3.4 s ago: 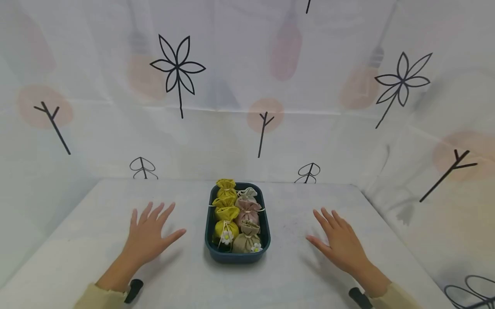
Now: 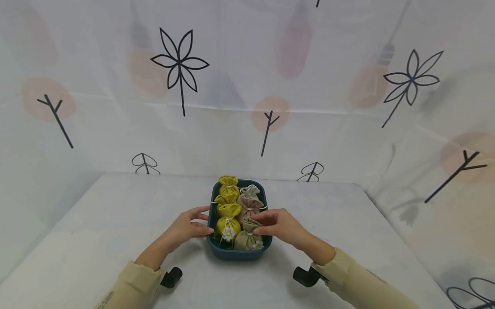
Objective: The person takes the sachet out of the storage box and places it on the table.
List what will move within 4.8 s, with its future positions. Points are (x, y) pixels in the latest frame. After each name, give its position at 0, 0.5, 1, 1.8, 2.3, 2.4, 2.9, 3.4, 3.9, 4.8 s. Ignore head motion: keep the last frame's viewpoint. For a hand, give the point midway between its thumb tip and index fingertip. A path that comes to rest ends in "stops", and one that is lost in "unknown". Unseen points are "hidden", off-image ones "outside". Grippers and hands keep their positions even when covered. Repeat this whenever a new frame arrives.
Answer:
khaki drawstring sachet: (248, 238) (248, 238) (249, 237) (254, 227) (262, 223) (264, 222) (278, 220) (288, 214) (288, 211) (284, 202)
right hand: (259, 226) (258, 226) (261, 224) (268, 208) (279, 203) (282, 203) (297, 200) (308, 195) (307, 194) (301, 187)

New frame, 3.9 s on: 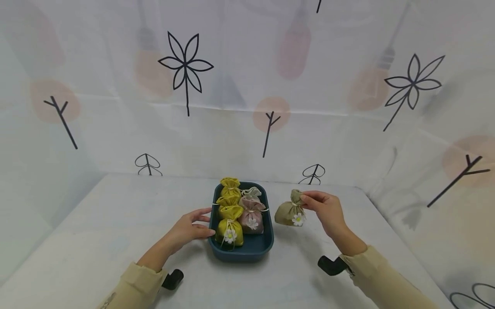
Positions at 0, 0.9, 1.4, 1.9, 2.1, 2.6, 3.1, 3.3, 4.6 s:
khaki drawstring sachet: (291, 211) (286, 202) (285, 199) (286, 195) (286, 195) (288, 205) stops
right hand: (309, 196) (303, 189) (301, 189) (302, 190) (302, 191) (306, 198) (303, 205) (299, 205) (273, 200)

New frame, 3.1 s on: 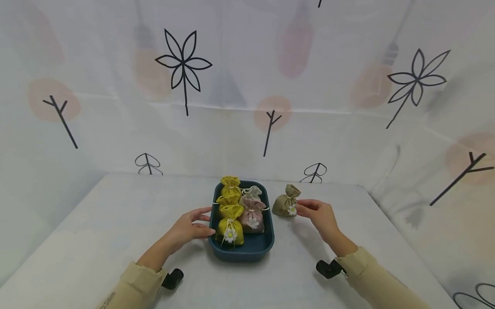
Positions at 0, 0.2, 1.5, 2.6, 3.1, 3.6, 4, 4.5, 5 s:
pink drawstring sachet: (251, 217) (251, 217) (251, 217) (252, 218) (252, 215) (255, 210) (258, 206) (264, 212) (281, 217)
right hand: (304, 204) (300, 204) (273, 199) (261, 206) (263, 201) (267, 196) (274, 192) (282, 197) (300, 203)

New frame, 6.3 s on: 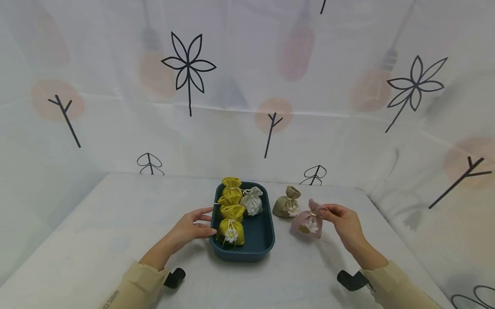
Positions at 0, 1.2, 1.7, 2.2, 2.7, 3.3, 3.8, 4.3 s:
pink drawstring sachet: (308, 222) (310, 213) (311, 213) (316, 203) stops
right hand: (328, 209) (331, 199) (334, 202) (337, 211) (326, 213) (314, 212) (302, 209) (291, 202)

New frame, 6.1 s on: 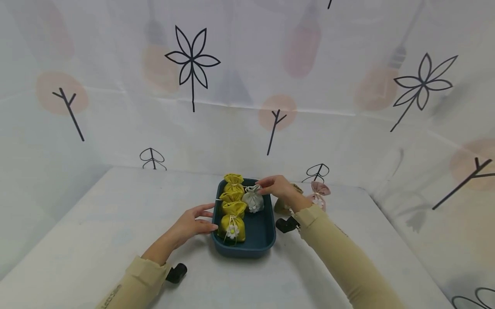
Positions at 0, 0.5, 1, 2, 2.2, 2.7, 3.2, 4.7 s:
pale gray-green drawstring sachet: (254, 200) (254, 201) (256, 195) (269, 200) (275, 202) (290, 209) (296, 216) (294, 221)
right hand: (264, 189) (263, 189) (267, 181) (285, 184) (292, 187) (308, 195) (314, 203) (314, 204)

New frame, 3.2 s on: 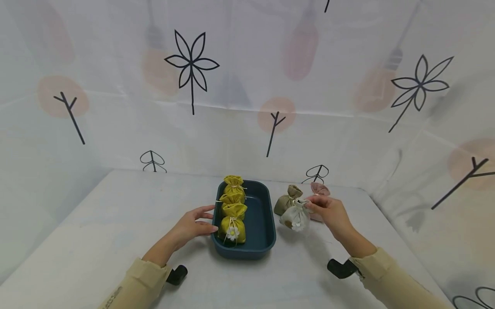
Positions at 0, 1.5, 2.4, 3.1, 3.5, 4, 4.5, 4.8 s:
right hand: (313, 204) (313, 205) (306, 201) (294, 195) (285, 192) (274, 188) (267, 183) (262, 179)

